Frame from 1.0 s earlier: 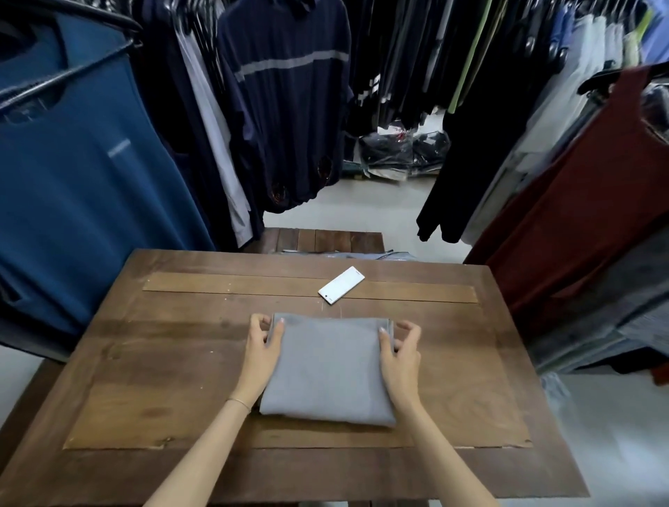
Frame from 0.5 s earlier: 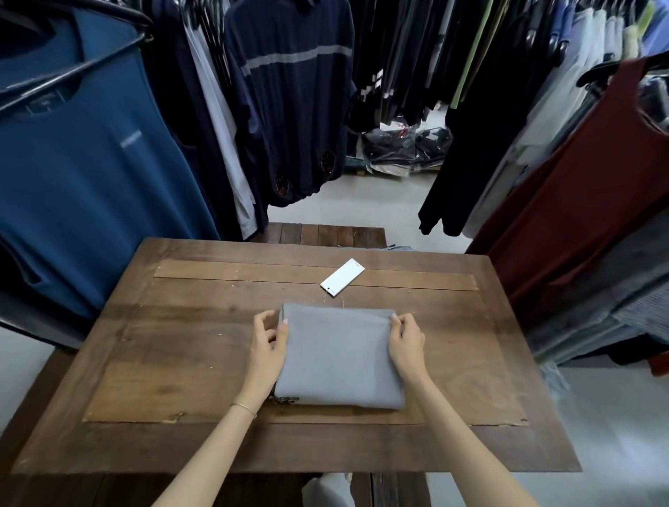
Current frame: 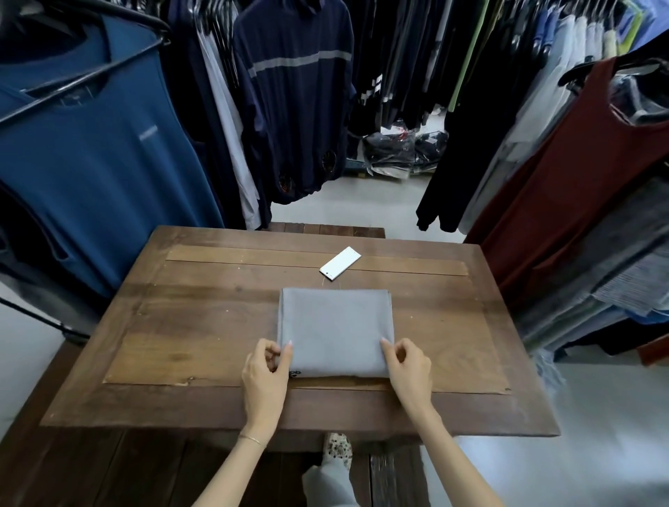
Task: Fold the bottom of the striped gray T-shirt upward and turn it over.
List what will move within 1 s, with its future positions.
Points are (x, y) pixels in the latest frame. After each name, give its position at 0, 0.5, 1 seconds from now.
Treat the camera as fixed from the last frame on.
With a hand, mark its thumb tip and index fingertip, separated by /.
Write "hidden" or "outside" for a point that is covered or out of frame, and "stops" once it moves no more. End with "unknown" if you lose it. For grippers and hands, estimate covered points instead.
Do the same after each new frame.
folded gray Adidas T-shirt: (336, 332) (334, 355) (334, 352)
left hand: (290, 346)/(281, 362) (272, 368)/(268, 382) (332, 344)/(327, 311)
right hand: (385, 339)/(395, 363) (390, 357)/(401, 376) (347, 337)/(352, 308)

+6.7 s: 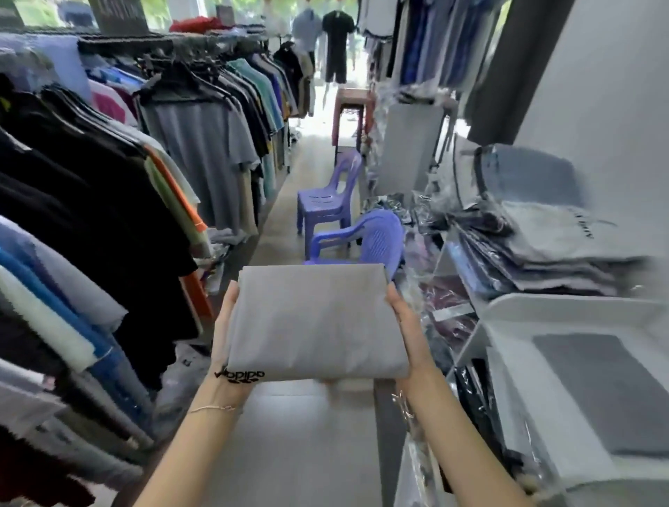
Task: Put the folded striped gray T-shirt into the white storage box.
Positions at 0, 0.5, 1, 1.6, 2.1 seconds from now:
folded gray Adidas T-shirt: hidden hidden (565, 325) (584, 343) (614, 360)

